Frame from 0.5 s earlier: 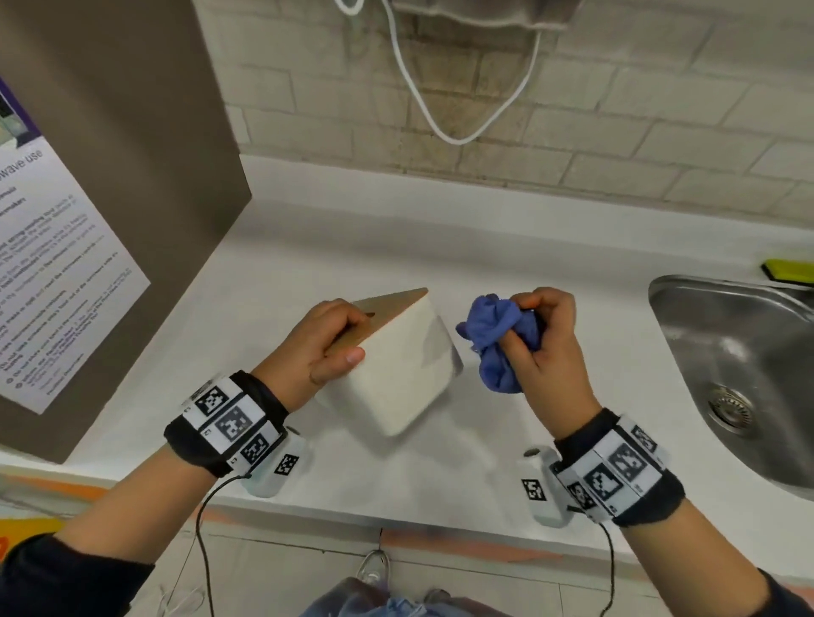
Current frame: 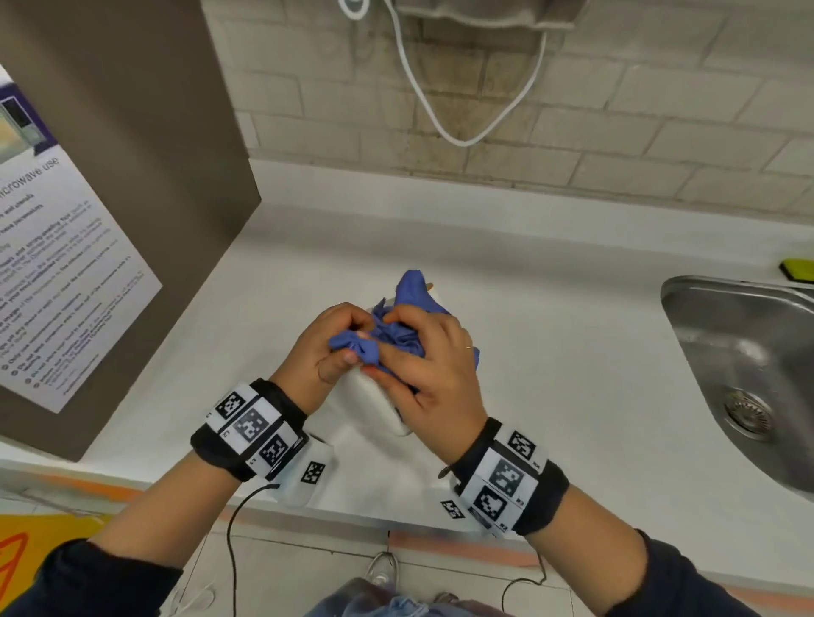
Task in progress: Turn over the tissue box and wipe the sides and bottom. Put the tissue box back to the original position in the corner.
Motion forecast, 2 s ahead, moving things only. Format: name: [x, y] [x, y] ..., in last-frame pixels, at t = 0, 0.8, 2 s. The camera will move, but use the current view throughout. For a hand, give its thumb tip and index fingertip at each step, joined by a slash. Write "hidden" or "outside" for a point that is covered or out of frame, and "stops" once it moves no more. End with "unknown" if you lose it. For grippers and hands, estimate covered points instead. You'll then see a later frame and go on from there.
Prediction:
white tissue box with wooden lid: [378, 384] [352, 362] [310, 314]
blue cloth: [404, 324] [472, 384] [683, 444]
left hand: [364, 337]/[380, 322] [350, 416]/[361, 369] [331, 353]/[285, 343]
right hand: [368, 355]/[360, 335] [483, 376]/[466, 365] [676, 435]/[705, 436]

